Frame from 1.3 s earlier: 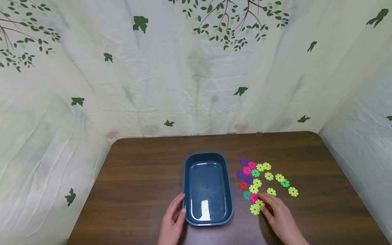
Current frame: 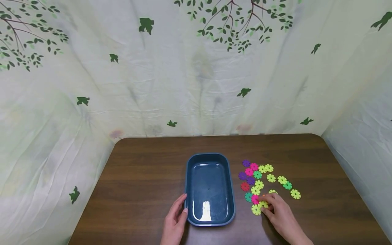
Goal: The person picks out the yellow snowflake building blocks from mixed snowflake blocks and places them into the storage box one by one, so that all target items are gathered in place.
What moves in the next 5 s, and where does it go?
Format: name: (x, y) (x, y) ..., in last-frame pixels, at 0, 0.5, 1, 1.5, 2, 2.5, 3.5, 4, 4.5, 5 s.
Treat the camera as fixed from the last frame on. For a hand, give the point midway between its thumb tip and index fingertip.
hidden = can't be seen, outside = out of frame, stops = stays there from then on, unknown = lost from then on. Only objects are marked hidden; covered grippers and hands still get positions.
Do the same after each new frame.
yellow snowflake block: (263, 205) (263, 206) (257, 199) (247, 190) (236, 186) (222, 186) (206, 189) (199, 189) (196, 194) (196, 200)
right hand: (254, 204) (256, 204) (251, 197) (241, 189) (230, 184) (216, 184) (199, 187) (192, 187) (189, 191) (189, 197)

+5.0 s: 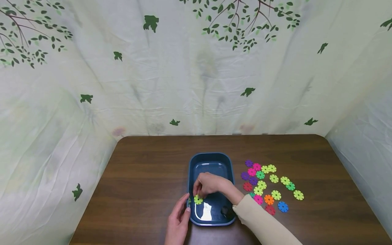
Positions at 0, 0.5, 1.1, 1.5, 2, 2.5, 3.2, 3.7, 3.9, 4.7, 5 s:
right hand: (192, 196) (190, 197) (191, 194) (190, 190) (197, 190) (211, 188) (238, 194) (249, 208) (250, 212) stops

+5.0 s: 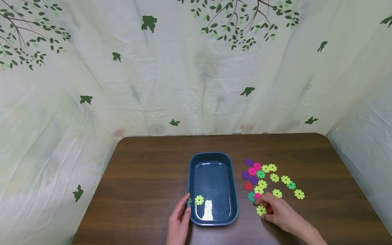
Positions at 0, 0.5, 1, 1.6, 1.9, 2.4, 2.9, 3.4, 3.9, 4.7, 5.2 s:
yellow snowflake block: (261, 210) (261, 210) (262, 206) (259, 198) (256, 191) (248, 180) (239, 177) (228, 174) (218, 172) (202, 175) (199, 183)
right hand: (252, 211) (253, 212) (256, 206) (254, 197) (251, 190) (243, 179) (233, 174) (222, 171) (213, 169) (197, 172) (194, 179)

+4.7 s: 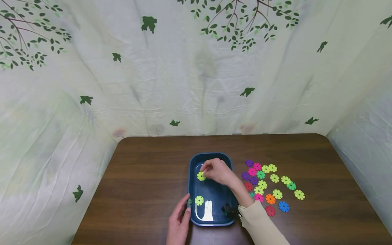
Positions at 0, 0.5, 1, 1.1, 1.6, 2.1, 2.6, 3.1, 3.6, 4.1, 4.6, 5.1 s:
yellow snowflake block: (202, 176) (199, 183) (200, 190) stops
right hand: (197, 173) (194, 179) (194, 186) (194, 186) (194, 186) (194, 184) (198, 180) (211, 182) (230, 184) (256, 189) (288, 190) (294, 190)

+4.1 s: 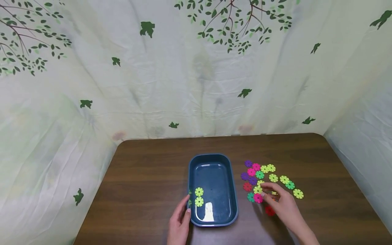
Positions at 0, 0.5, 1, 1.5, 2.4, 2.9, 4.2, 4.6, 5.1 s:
yellow snowflake block: (298, 194) (298, 194) (298, 194) (298, 193) (298, 193) (299, 194) (291, 195) (281, 193) (266, 189)
right hand: (255, 189) (287, 189) (293, 190) (290, 192) (290, 194) (290, 194) (282, 194) (272, 190) (260, 187)

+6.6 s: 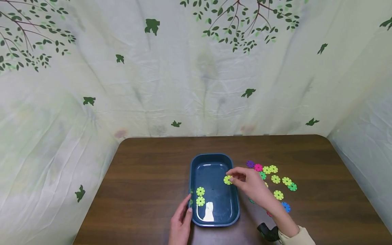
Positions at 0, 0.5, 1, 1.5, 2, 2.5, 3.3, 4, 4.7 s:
yellow snowflake block: (228, 180) (218, 177) (209, 175) (205, 176) (202, 179) (201, 182) stops
right hand: (222, 177) (212, 175) (203, 172) (199, 173) (196, 176) (196, 179) (196, 178) (196, 171) (214, 175)

